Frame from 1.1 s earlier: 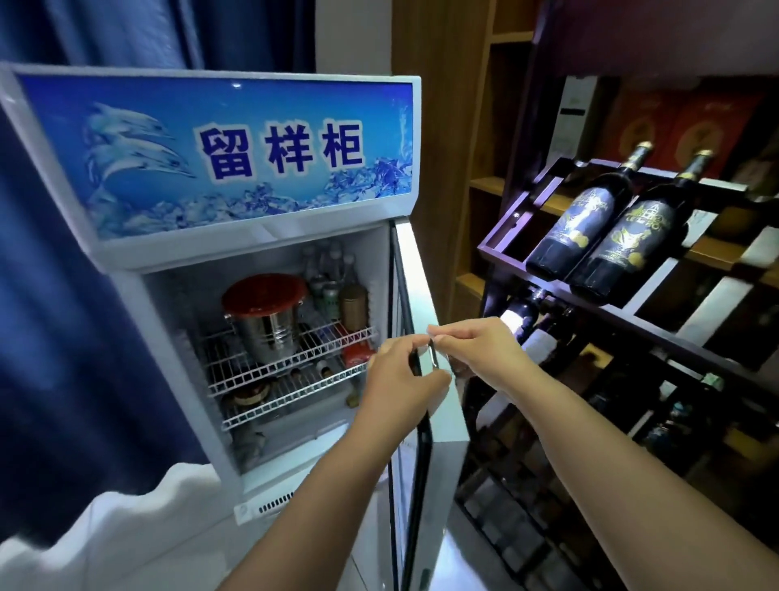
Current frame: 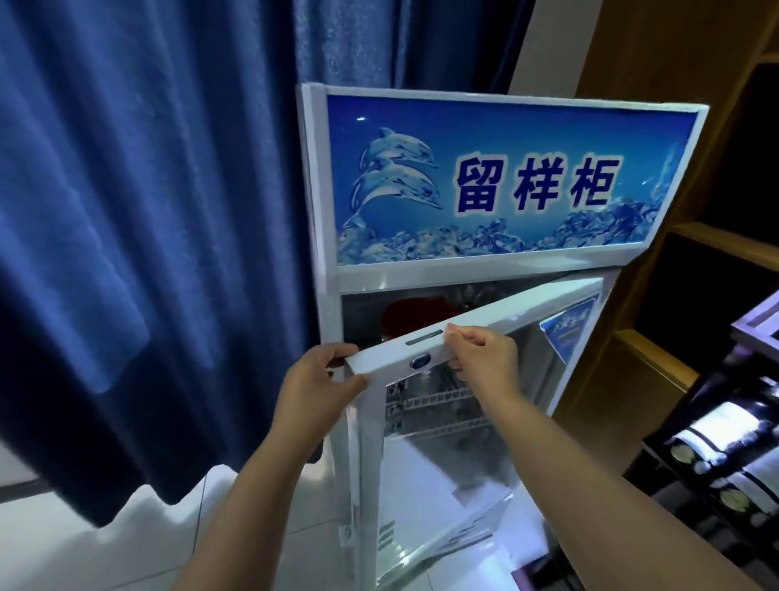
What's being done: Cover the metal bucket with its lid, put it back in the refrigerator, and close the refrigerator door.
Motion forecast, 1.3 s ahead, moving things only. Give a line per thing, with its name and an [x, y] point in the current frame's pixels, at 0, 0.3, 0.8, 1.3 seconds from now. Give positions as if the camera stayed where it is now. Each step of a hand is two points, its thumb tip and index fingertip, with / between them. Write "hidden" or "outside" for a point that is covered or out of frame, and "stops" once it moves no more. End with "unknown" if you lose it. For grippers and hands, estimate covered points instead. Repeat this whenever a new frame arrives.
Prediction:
white-framed glass refrigerator door: [456, 433] [436, 408] [428, 392] [423, 394]
left hand: [365, 379]/[358, 351] [336, 335]/[330, 315] [326, 309]/[309, 287] [326, 302]/[316, 288]
right hand: [444, 324]/[439, 334] [429, 327]/[427, 303] [425, 323]/[422, 299] [420, 322]/[419, 297]

